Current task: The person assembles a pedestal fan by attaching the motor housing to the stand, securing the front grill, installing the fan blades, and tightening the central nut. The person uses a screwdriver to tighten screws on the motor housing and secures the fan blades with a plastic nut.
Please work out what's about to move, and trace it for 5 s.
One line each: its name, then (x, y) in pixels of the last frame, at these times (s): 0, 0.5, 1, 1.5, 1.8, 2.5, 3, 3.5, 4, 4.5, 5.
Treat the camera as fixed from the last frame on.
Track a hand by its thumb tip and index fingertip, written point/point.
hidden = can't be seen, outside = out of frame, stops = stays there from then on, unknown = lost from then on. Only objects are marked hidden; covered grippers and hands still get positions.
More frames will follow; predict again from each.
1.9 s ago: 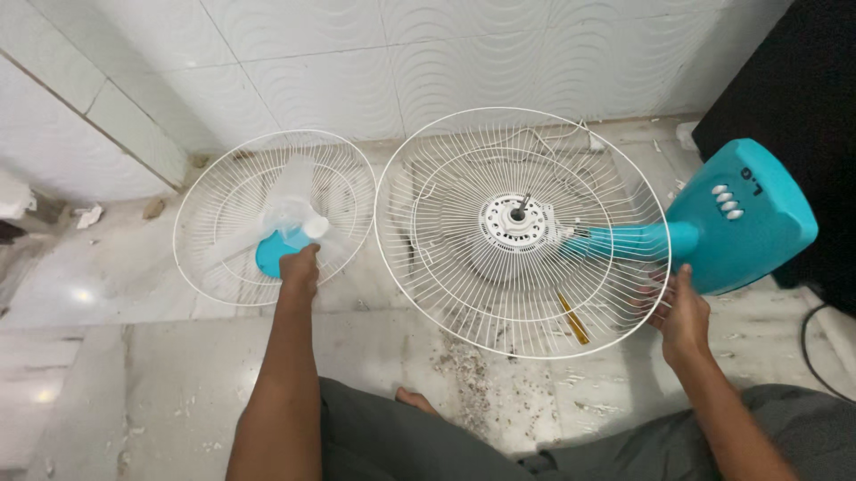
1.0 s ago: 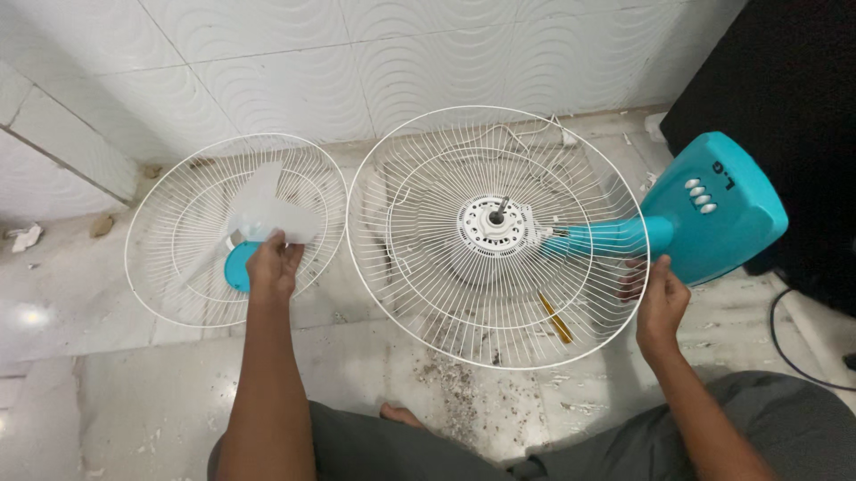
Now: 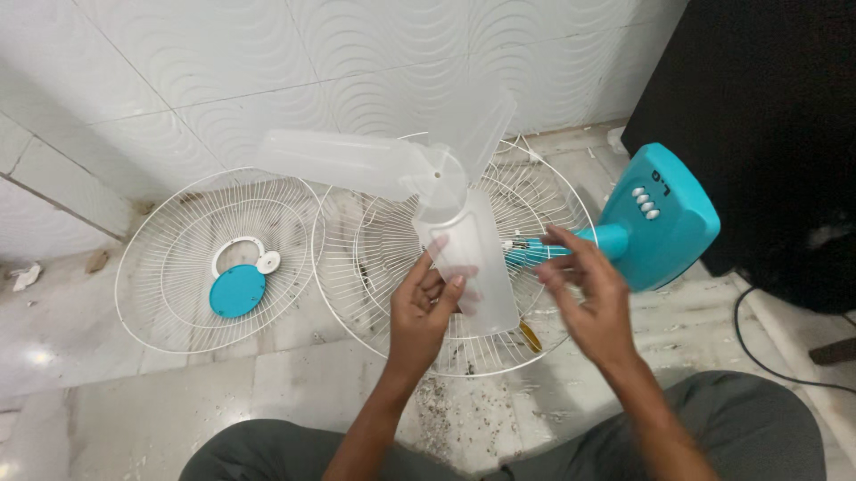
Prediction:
translucent three-blade fan propeller: (436, 180) (486, 174) (482, 185) (460, 199) (459, 202) (459, 211) (459, 217) (457, 219) (452, 224) stops
left hand: (461, 280)/(444, 236) (388, 258)/(367, 229) (311, 263)/(310, 252) (312, 265)/(312, 252) (311, 265)/(313, 252) (314, 264)/(315, 251) (313, 266)/(315, 252) (313, 267)/(313, 257) (296, 264)/(294, 243) (360, 266)/(357, 249) (350, 251)/(352, 245)
right hand: (545, 272)/(551, 228) (536, 305)/(532, 240) (534, 295)/(534, 246) (520, 298)/(515, 252) (518, 298)/(514, 252) (526, 299)/(513, 249) (539, 297)/(510, 244) (553, 293)/(514, 244) (535, 288)/(513, 238) (509, 294)/(506, 249) (502, 301)/(502, 252)

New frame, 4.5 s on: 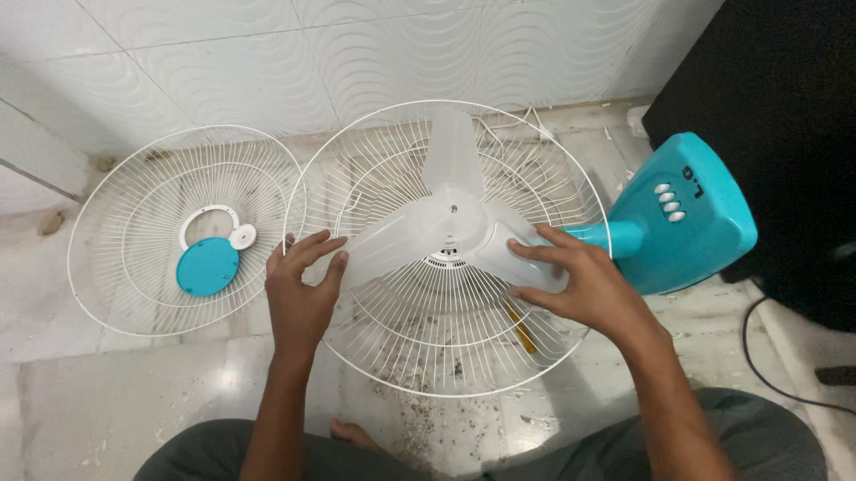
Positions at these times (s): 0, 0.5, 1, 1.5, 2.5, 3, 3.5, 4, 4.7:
white plastic blade nut: (242, 237) (242, 237) (242, 237) (242, 236) (241, 234) (249, 234) (253, 184) (462, 252) (455, 197)
left hand: (345, 257)/(341, 237) (333, 241)/(336, 233) (264, 241)/(283, 206) (204, 260)/(241, 238) (257, 272)/(258, 259) (253, 239)/(250, 231) (248, 202)/(222, 180) (454, 264)/(449, 226) (438, 267)/(401, 199)
right hand: (511, 300)/(511, 248) (503, 307)/(506, 250) (420, 403)/(411, 363) (482, 297)/(483, 288) (506, 289)/(510, 286) (509, 286)/(512, 283) (503, 282)/(503, 273) (455, 282)/(473, 235) (452, 220)/(465, 184)

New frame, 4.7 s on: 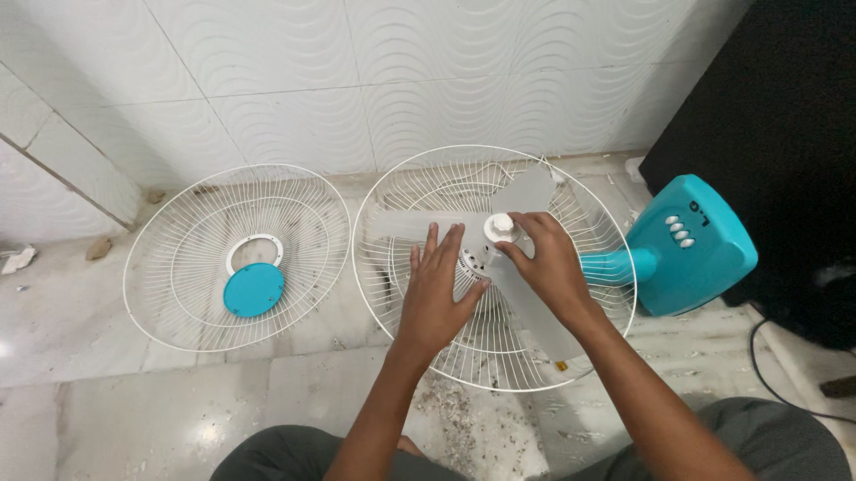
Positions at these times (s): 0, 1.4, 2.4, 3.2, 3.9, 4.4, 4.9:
left hand: (488, 284)/(458, 226) (494, 240)/(495, 225) (480, 250)/(484, 218) stops
right hand: (498, 246)/(509, 216) (494, 267)/(507, 226) (489, 265)/(508, 241) stops

